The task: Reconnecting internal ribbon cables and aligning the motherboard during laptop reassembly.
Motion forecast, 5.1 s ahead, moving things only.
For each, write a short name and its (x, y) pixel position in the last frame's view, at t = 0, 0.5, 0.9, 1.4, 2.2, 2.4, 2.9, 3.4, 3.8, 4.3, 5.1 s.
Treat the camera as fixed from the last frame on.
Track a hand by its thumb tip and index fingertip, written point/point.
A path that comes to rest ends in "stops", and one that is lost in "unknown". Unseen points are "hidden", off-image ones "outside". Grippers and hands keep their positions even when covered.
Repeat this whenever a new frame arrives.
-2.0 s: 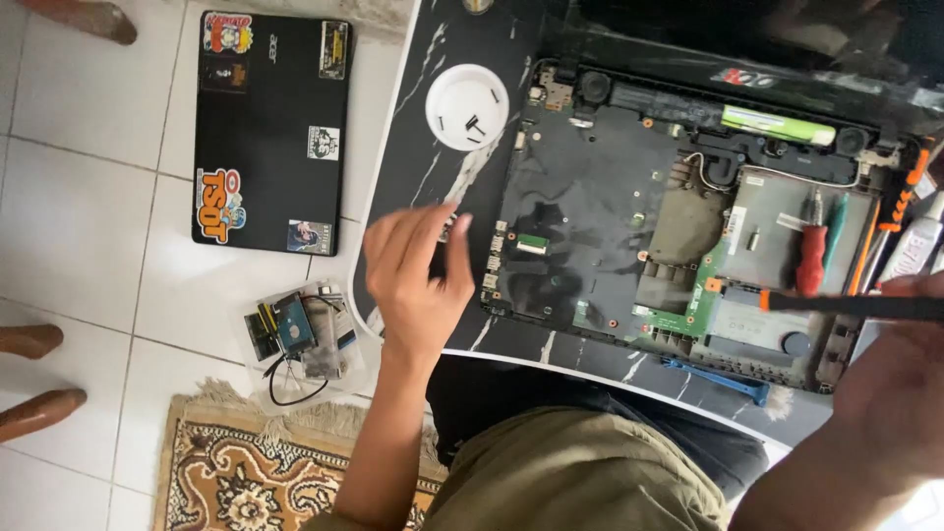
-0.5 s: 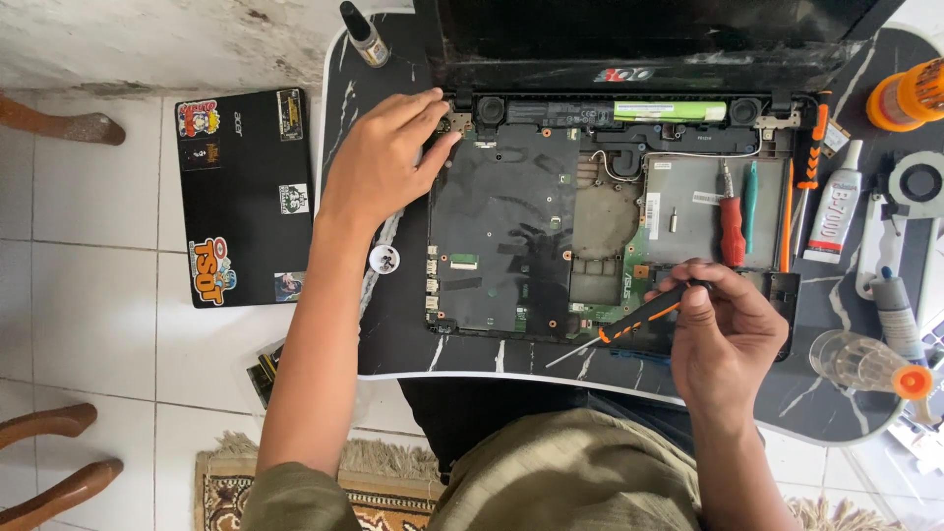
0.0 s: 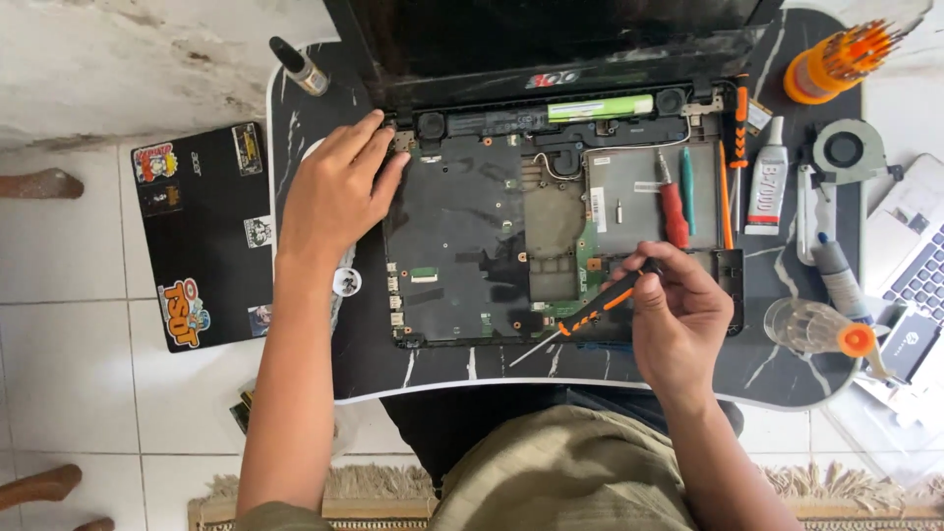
black and orange screwdriver: (581, 317) (585, 324) (626, 340) (668, 355) (658, 352) (655, 352) (655, 353) (651, 349) (649, 347) (648, 357) (562, 330)
left hand: (403, 157)/(392, 134) (407, 152)/(391, 136) (510, 306)/(447, 230) (573, 345)/(538, 310) (576, 319)/(540, 310) (575, 318)/(543, 306) (616, 300)/(569, 302) (612, 291)/(569, 298) (615, 298)/(568, 304) (518, 346)/(469, 296) (489, 338)/(424, 304)
right hand: (647, 273)/(646, 248) (660, 273)/(649, 264) (685, 263)/(668, 258) (701, 255)/(676, 270) (689, 261)/(665, 263) (683, 259)/(661, 264) (679, 261)/(655, 264) (673, 259)/(655, 271) (672, 260)/(652, 270) (648, 262)/(639, 270) (513, 327)/(537, 299)

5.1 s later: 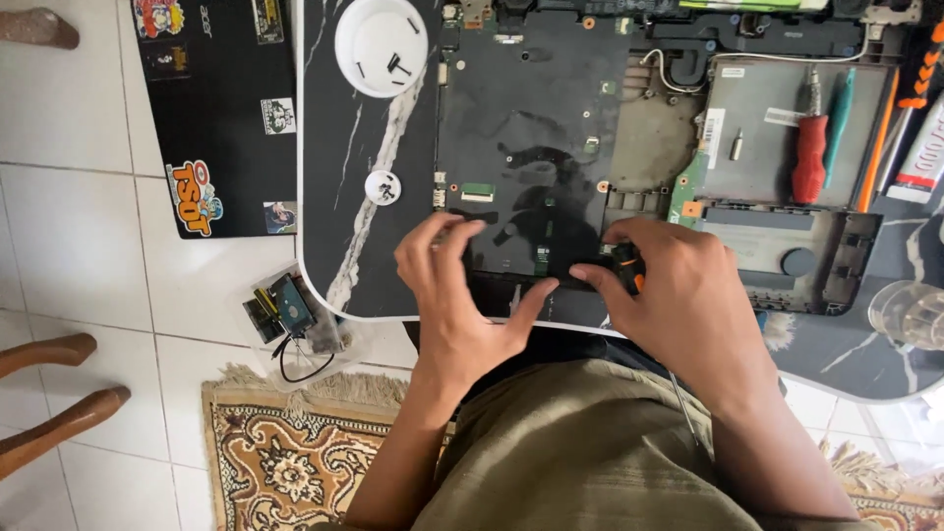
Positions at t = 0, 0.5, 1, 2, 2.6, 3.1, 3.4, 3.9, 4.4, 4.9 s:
black and orange screwdriver: (637, 280) (637, 308) (643, 305) (642, 307) (643, 303) stops
left hand: (554, 279)/(481, 227) (570, 255)/(517, 201) (554, 262)/(541, 218) (542, 230)/(492, 200) (547, 237)/(522, 225) (552, 245)/(522, 217) (569, 242)/(518, 196) (484, 138)/(462, 63) (531, 99)/(494, 34) (566, 77)/(498, 27)
right hand: (578, 268)/(611, 239) (581, 292)/(588, 242) (591, 294)/(604, 238) (586, 279)/(602, 239) (597, 268)/(599, 244) stops

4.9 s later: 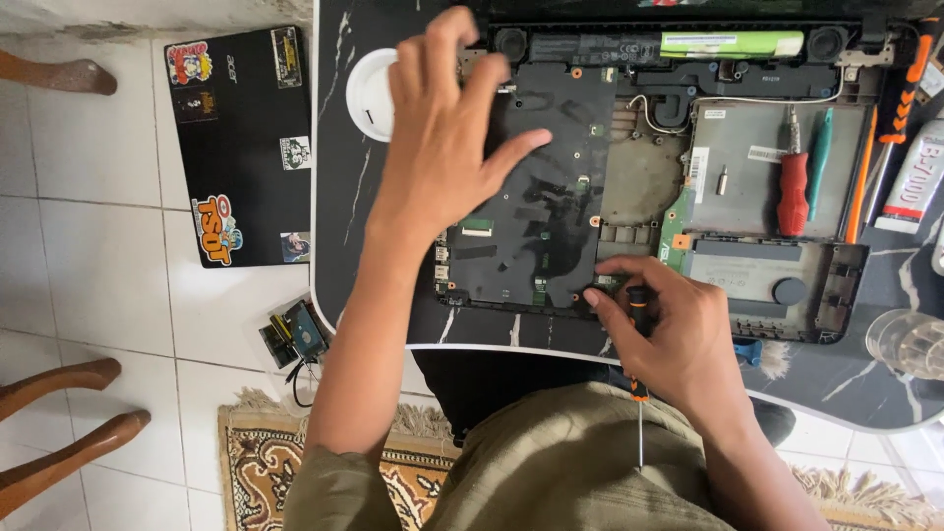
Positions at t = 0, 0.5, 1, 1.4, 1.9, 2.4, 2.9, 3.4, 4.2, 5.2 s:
black and orange screwdriver: (639, 326) (642, 394) (657, 400) (648, 402) (657, 401) (648, 386) hidden hidden hidden (649, 320)
motherboard covered with black film: (534, 186) (547, 214) (554, 182) (522, 183) stops
left hand: (557, 125)/(494, 83) (599, 130)/(570, 77) (559, 185)/(545, 129) (536, 303)/(513, 272) (515, 312)/(449, 255) (514, 300)/(446, 251) (496, 318)/(421, 283) (438, 308)/(431, 299) (444, 294)/(434, 282) (419, 278)/(432, 272)
right hand: (593, 298)/(599, 277) (591, 289)/(592, 289) (586, 294)/(589, 295) (596, 294)/(590, 287) (583, 293)/(604, 278) (583, 275)/(606, 287) (567, 312)/(567, 284) (540, 299)/(540, 310) (536, 311)/(515, 295) (596, 214)/(599, 219)

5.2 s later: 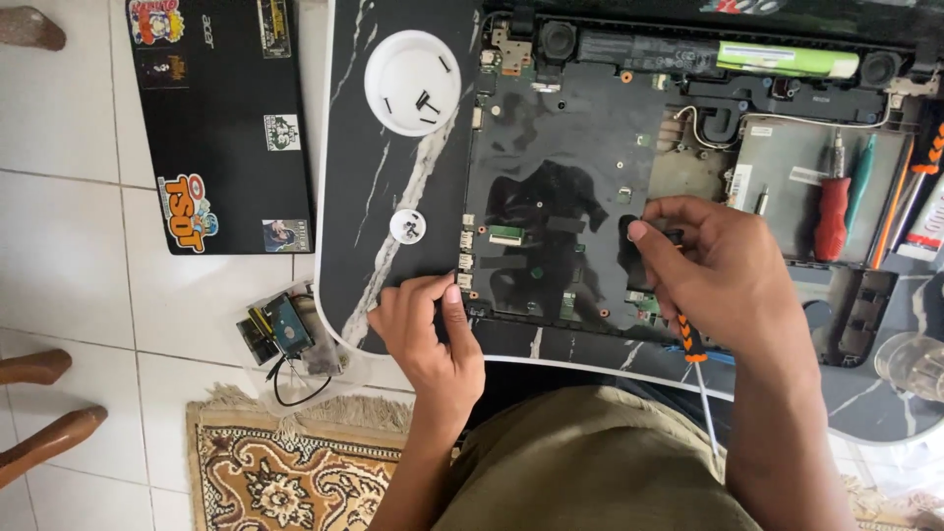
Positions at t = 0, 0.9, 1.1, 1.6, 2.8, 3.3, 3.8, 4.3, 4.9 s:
black and orange screwdriver: (690, 342) (685, 322) (685, 325) (674, 365) hidden hidden (669, 317) (679, 341) (683, 402)
motherboard covered with black film: (558, 198) (558, 197) (560, 196) (564, 186) (559, 187) (559, 187) (582, 180) (546, 285) (544, 286)
left hand: (450, 290)/(460, 282) (450, 287)/(458, 283) (453, 288)/(460, 285) (571, 246)/(538, 201) (559, 252)/(547, 253) (570, 258)/(563, 238) (527, 240)/(625, 189) (603, 183)/(608, 220) (586, 195)/(621, 218)
right hand: (639, 229)/(638, 233) (637, 209)/(638, 228) (640, 216)/(639, 222) (630, 261)/(643, 232) (610, 293)/(591, 227) (596, 298)/(598, 228) (634, 282)/(644, 229) (642, 293)/(655, 237) (642, 307)/(633, 277)

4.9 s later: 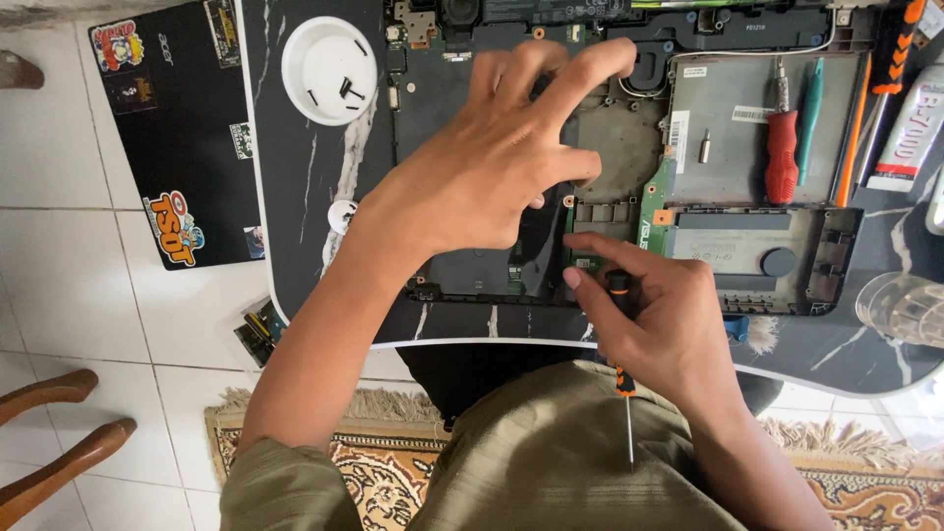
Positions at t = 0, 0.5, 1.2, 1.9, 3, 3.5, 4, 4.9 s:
black and orange screwdriver: (624, 372) (641, 387) (621, 387) (629, 387) (640, 404) (642, 405) (634, 403) (598, 334)
motherboard covered with black film: (479, 265) (489, 144) (483, 179) (489, 179) (499, 179) (496, 174) (488, 176) (483, 181)
left hand: (510, 167)/(543, 187) (556, 336)/(536, 224) (523, 297)/(521, 301) (510, 284)/(509, 283) (526, 268)/(525, 280) (529, 283)/(521, 282) (505, 292)/(489, 290) (473, 300)/(478, 300)
right hand: (576, 277)/(568, 247) (567, 278)/(567, 301) (557, 279)/(558, 306) (572, 282)/(556, 275) (570, 295)/(543, 259) (570, 296)/(582, 317) (572, 299)/(581, 320) (549, 307)/(579, 332)

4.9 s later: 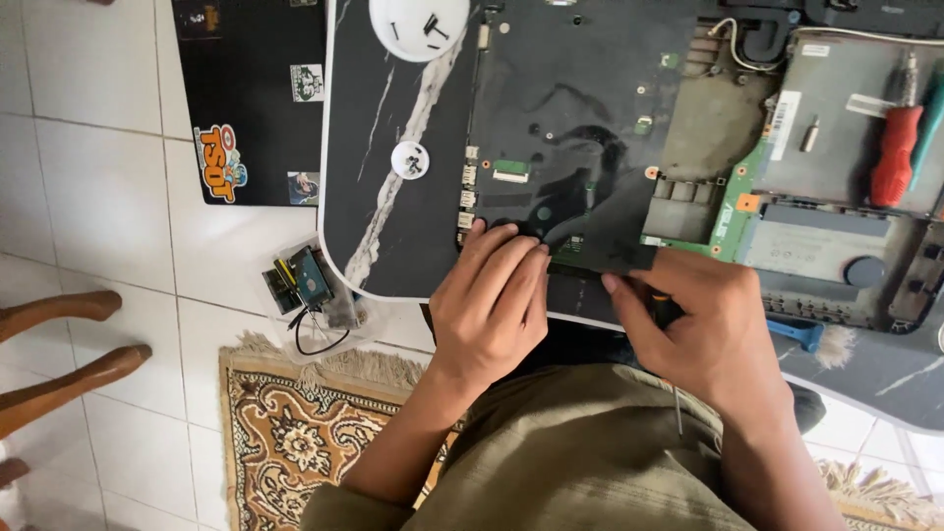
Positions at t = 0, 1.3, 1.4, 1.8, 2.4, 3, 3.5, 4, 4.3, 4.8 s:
left hand: (540, 254)/(544, 256) (515, 262)/(470, 243) (509, 257)/(468, 244) (508, 261)/(472, 237) (452, 244)/(474, 236) (456, 248)/(451, 228) (477, 245)/(461, 240) (476, 234)/(460, 237) (477, 235)/(462, 237) (492, 248)/(464, 240)
right hand: (614, 277)/(643, 308) (578, 248)/(550, 231) (570, 249)/(550, 229) (618, 263)/(553, 240) (596, 259)/(557, 251) (569, 261)/(559, 251) stops

